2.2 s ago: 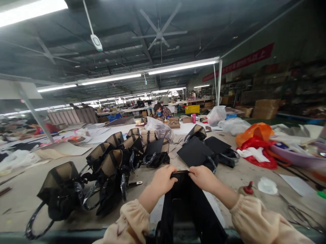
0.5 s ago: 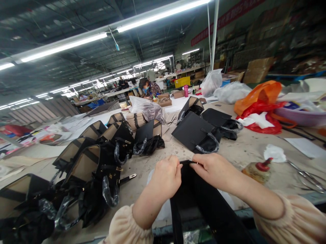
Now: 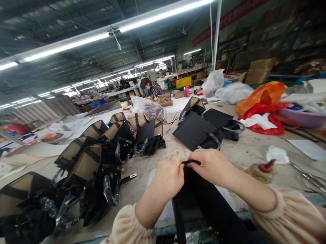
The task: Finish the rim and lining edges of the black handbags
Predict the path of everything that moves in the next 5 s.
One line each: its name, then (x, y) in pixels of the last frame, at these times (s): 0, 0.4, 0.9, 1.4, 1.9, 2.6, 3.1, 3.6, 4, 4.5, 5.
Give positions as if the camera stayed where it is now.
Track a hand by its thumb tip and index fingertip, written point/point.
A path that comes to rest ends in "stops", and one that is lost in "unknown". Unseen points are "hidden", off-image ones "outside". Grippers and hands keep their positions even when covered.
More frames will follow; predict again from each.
left hand: (180, 165)/(180, 168) (179, 164)/(179, 167) (179, 170)/(178, 162) (181, 168)/(181, 166) (182, 166)/(184, 169) (179, 164)/(180, 167) (176, 163)/(177, 166) (177, 167)/(175, 160) (176, 164)/(175, 164) (175, 163)/(173, 166) (171, 167)/(169, 167)
right hand: (190, 162)/(194, 166) (189, 161)/(193, 165) (189, 163)/(191, 165) (192, 162)/(193, 162) (192, 162)/(195, 163) (190, 162)/(193, 164) (187, 161)/(187, 163) (187, 162)/(189, 163) (186, 161)/(189, 163) (184, 161)/(185, 163) (180, 163)/(182, 163)

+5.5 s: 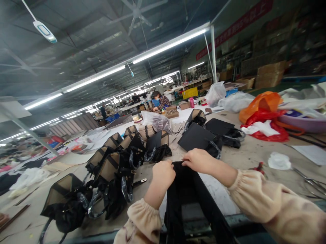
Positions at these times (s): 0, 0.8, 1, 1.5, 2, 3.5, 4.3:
black handbag with gold clasp: (190, 202) (191, 205) (194, 209) (200, 208) (201, 203) (194, 207) (186, 210)
left hand: (172, 166)/(171, 168) (174, 164)/(174, 166) (175, 164)/(174, 166) (176, 166)/(176, 166) (176, 167)/(176, 167) (172, 169)/(169, 169) (163, 179)/(160, 186)
right hand: (183, 163)/(186, 163) (178, 163)/(181, 164) (178, 162)/(184, 163) (185, 162)/(193, 165) (182, 163)/(183, 162) (209, 198)/(226, 211) (208, 204)/(222, 212)

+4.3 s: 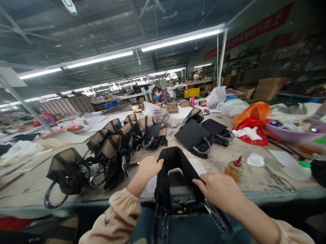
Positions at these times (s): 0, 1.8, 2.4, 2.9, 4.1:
black handbag with gold clasp: (177, 182) (179, 179) (157, 185) (156, 177) (160, 176)
left hand: (161, 159)/(157, 165) (174, 230)/(161, 194) (162, 206)/(158, 207) (153, 209)/(153, 208) (155, 205)/(158, 206)
right hand: (195, 177)/(204, 185) (206, 199)/(204, 184) (167, 235)/(158, 218) (202, 184)/(196, 190) (184, 164)/(184, 168)

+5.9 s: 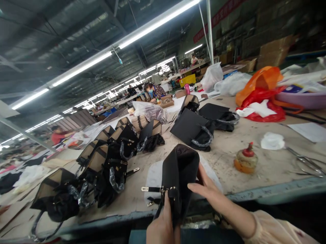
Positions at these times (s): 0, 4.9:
right hand: (190, 182)/(191, 158) (161, 134)/(159, 128)

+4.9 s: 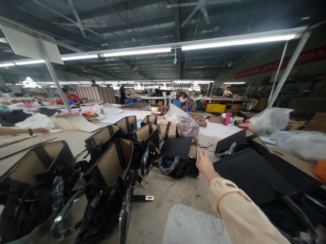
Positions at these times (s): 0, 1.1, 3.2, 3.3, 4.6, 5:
black handbag with tan interior and loose lining: (178, 156) (188, 148) hidden hidden outside outside
right hand: (199, 162)/(197, 151) (213, 134)/(211, 135) unknown

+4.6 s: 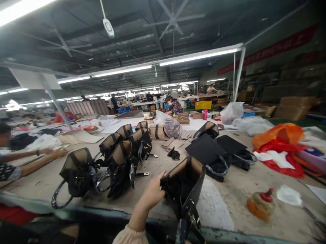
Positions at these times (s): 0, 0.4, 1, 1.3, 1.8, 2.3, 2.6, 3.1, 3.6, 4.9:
black handbag with tan interior and loose lining: (184, 190) (189, 185) (185, 185) (186, 185) (183, 181) (181, 181) (180, 181) (179, 181) (180, 181) (184, 180)
left hand: (164, 191)/(167, 172) (171, 177)/(174, 172) (168, 178)/(172, 169) (172, 177)/(173, 168) (170, 169)/(170, 171) stops

